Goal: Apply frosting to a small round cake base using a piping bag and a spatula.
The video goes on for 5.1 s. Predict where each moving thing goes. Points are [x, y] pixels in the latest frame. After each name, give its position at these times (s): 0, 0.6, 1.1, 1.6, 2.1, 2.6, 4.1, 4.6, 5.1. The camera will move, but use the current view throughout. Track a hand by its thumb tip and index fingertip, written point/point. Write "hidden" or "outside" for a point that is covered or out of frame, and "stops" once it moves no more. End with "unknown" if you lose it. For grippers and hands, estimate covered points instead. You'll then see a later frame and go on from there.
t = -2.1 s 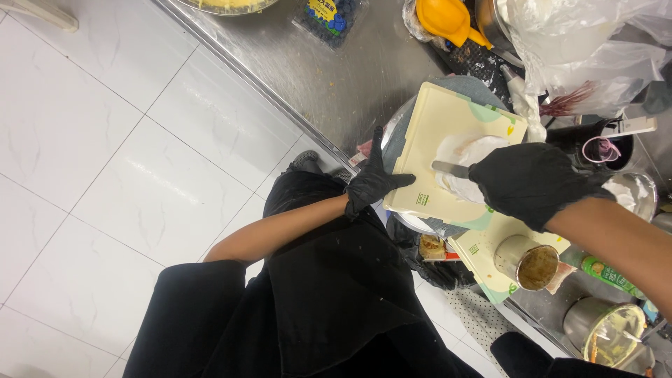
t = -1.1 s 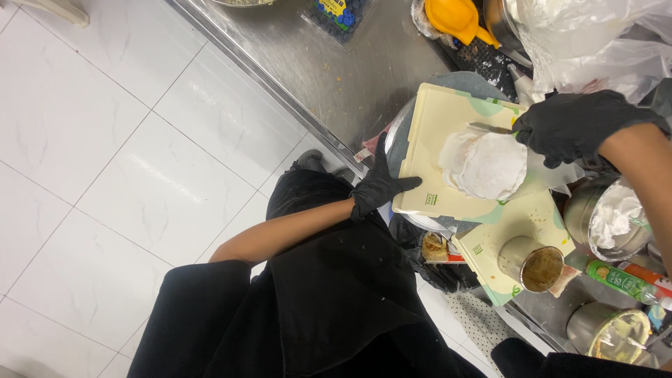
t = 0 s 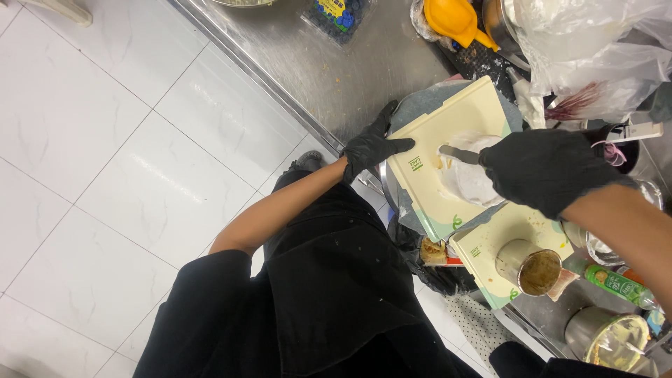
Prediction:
green-handled icing spatula: [466, 156] [462, 169] [469, 157] [460, 179] [462, 169] [467, 163] [460, 166] [463, 167] [472, 163]
left hand: [412, 145]/[394, 101] [410, 159]/[389, 119] [411, 186]/[395, 154] [410, 167]/[392, 130] [411, 149]/[394, 123] [410, 162]/[398, 137] [415, 188]/[374, 133] [414, 192]/[375, 135] [414, 194]/[376, 136]
right hand: [495, 172]/[496, 167] [495, 183]/[499, 180] [504, 185]/[506, 185] [482, 196]/[487, 195] [493, 185]/[490, 180] [491, 176]/[490, 170] [489, 187]/[486, 181] [491, 185]/[493, 183] [503, 184]/[504, 184]

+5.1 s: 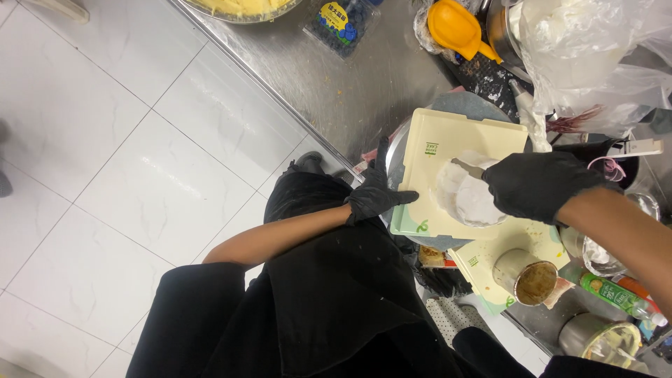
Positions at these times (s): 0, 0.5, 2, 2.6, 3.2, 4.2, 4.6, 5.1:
green-handled icing spatula: [474, 171] [455, 201] [462, 177] [468, 174] [462, 185] [454, 193] [508, 183] [501, 212]
small round white frosted cake: [472, 191] [475, 178] [477, 167] [479, 167] [484, 170] [476, 174] [465, 178] [455, 175]
square cream cake board: [459, 174] [461, 174] [460, 164] [461, 162] [459, 162] [453, 170] [447, 166] [434, 167]
round turntable with gray mat: [457, 170] [458, 171] [456, 166] [456, 165] [450, 164] [445, 170] [440, 167] [431, 166]
left hand: [415, 199]/[379, 139] [421, 167]/[383, 107] [410, 154]/[393, 133] [407, 164]/[402, 157] [359, 110]/[395, 130] [351, 107]/[389, 126] [362, 143]/[387, 160] [348, 119]/[374, 142]
right hand: [504, 195]/[506, 194] [488, 217]/[487, 210] [498, 201]/[496, 197] [498, 198]/[492, 193] [488, 209]/[484, 201] [475, 215]/[474, 208] [501, 240]/[509, 208] [480, 252]/[501, 231]

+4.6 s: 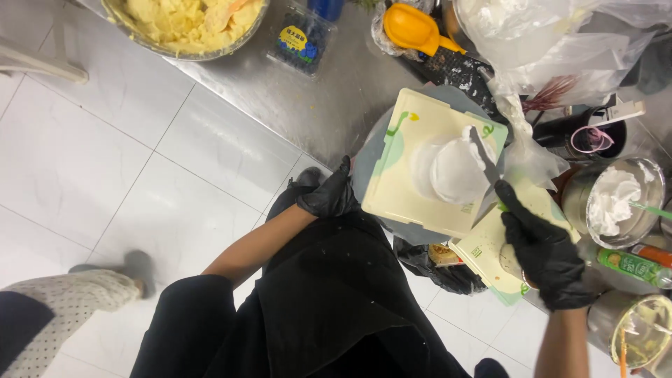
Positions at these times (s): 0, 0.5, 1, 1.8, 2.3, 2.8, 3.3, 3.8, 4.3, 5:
green-handled icing spatula: [490, 170] [493, 200] [470, 205] [452, 186] [456, 196] [460, 192] [484, 185] [479, 184] [471, 171] [430, 190]
small round white frosted cake: [456, 171] [445, 170] [437, 169] [432, 166] [432, 169] [432, 171] [430, 168] [424, 162] [424, 157] [429, 156]
square cream cake board: [436, 163] [421, 166] [416, 163] [413, 161] [414, 159] [416, 164] [415, 161] [409, 157] stops
round turntable with gray mat: [428, 165] [419, 165] [413, 160] [412, 159] [410, 160] [414, 161] [413, 159] [406, 156] stops
left hand: [347, 156]/[376, 168] [328, 136]/[359, 153] [326, 135]/[353, 150] [331, 135]/[356, 154] [329, 137]/[358, 153] [322, 126]/[354, 143] [316, 120]/[351, 138] [319, 134]/[350, 153] [317, 133]/[348, 153] [307, 122]/[338, 140]
right hand: [496, 228]/[497, 195] [481, 243]/[497, 218] [463, 245]/[479, 221] [448, 229]/[458, 204] [455, 244]/[465, 213] [457, 238]/[467, 215] [478, 228]/[491, 204] [471, 225]/[485, 203] [468, 215]/[477, 191] [449, 230]/[451, 215]

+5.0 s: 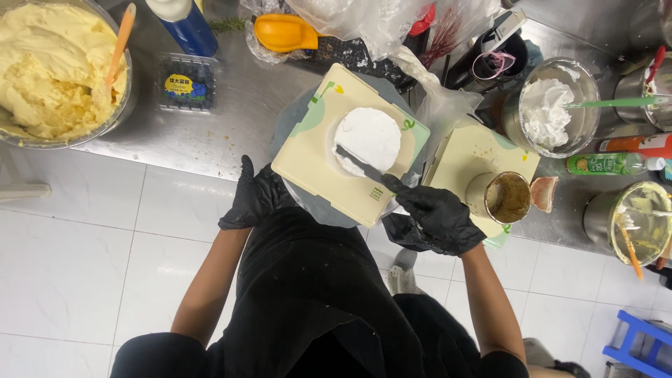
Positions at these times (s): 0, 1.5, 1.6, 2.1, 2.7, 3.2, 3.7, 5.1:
green-handled icing spatula: [371, 172] [495, 243] [508, 244] [483, 249] [488, 205] [406, 213] [387, 78] hidden
small round white frosted cake: [366, 141] [355, 143] [355, 143] [355, 143] [355, 143] [359, 145] [357, 142] [385, 113]
square cream cake board: [352, 145] [346, 144] [346, 144] [346, 144] [346, 144] [347, 149] [345, 148] [366, 124]
round turntable with gray mat: [346, 147] [343, 149] [343, 149] [343, 149] [343, 149] [343, 151] [340, 147] [359, 126]
clear piping bag with cream: [439, 99] [439, 99] [439, 99] [439, 99] [439, 99] [439, 99] [439, 99] [433, 84]
left hand: [245, 157]/[281, 162] [274, 169]/[300, 179] [276, 170]/[303, 178] [284, 171]/[306, 174] [279, 167]/[309, 175] [248, 161]/[285, 169] [229, 169]/[269, 170] [225, 117]/[243, 108]
right hand: [404, 202]/[399, 187] [455, 259]/[473, 248] [475, 257]/[482, 244] [460, 272]/[454, 256] [447, 227]/[473, 220] [395, 220]/[407, 206] [404, 138]/[400, 131] [441, 82]/[460, 69]

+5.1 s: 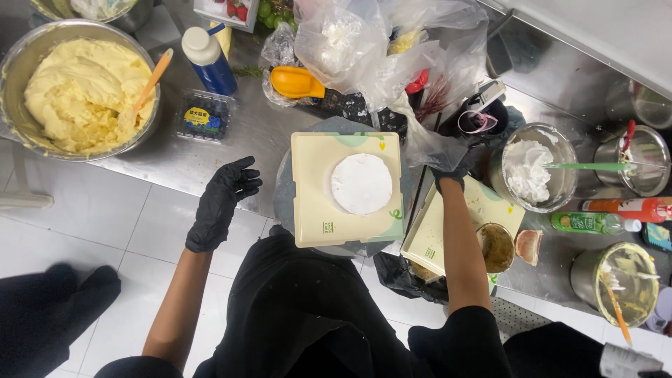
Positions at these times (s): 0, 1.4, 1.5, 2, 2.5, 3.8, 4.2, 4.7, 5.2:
clear piping bag with cream: [428, 145] [586, 305] [563, 283] outside [576, 344] [512, 335] [587, 348] [587, 362] [656, 295]
left hand: [234, 170]/[250, 161] [466, 208]/[516, 178] [460, 180]/[496, 153] [388, 59]/[371, 38] [480, 256]/[499, 226] [428, 336]/[439, 314] [467, 308]/[485, 277] [479, 86]/[498, 48] [495, 91]/[503, 84]
right hand: [436, 142]/[455, 131] [626, 316]/[639, 314] [629, 338]/[644, 337] outside [601, 358]/[643, 373] outside/[546, 350] [530, 338]/[541, 337] [557, 361]/[564, 350] unknown

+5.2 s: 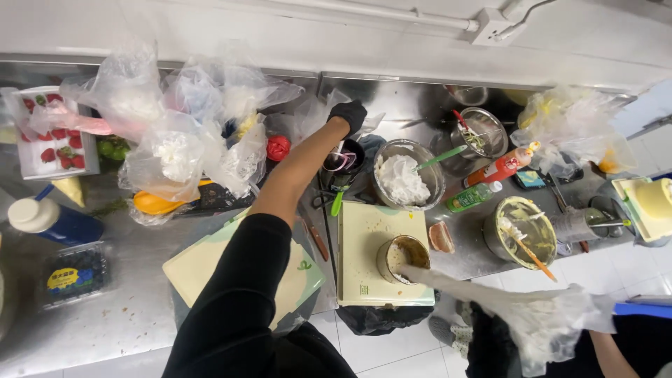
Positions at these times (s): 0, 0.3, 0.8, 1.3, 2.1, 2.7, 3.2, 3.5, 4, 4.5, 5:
clear piping bag with cream: [518, 265] [521, 208] [290, 208] [294, 157] [202, 261] stops
clear piping bag with white frosting residue: hidden hidden hidden hidden [200, 134] [265, 143] [252, 204] [326, 285] outside outside [361, 301]
empty clear plastic bag: [341, 103] [345, 116] [308, 142] [329, 94] hidden hidden hidden hidden hidden hidden hidden
left hand: [353, 126]/[357, 118] [344, 147]/[350, 142] [293, 160]/[302, 152] [293, 100]/[285, 87] [216, 164]/[213, 155] [232, 91]/[235, 102] [205, 194]/[225, 192] [287, 307]/[294, 286] [241, 353]/[268, 347] [323, 345]/[353, 337] [321, 245]/[339, 239]

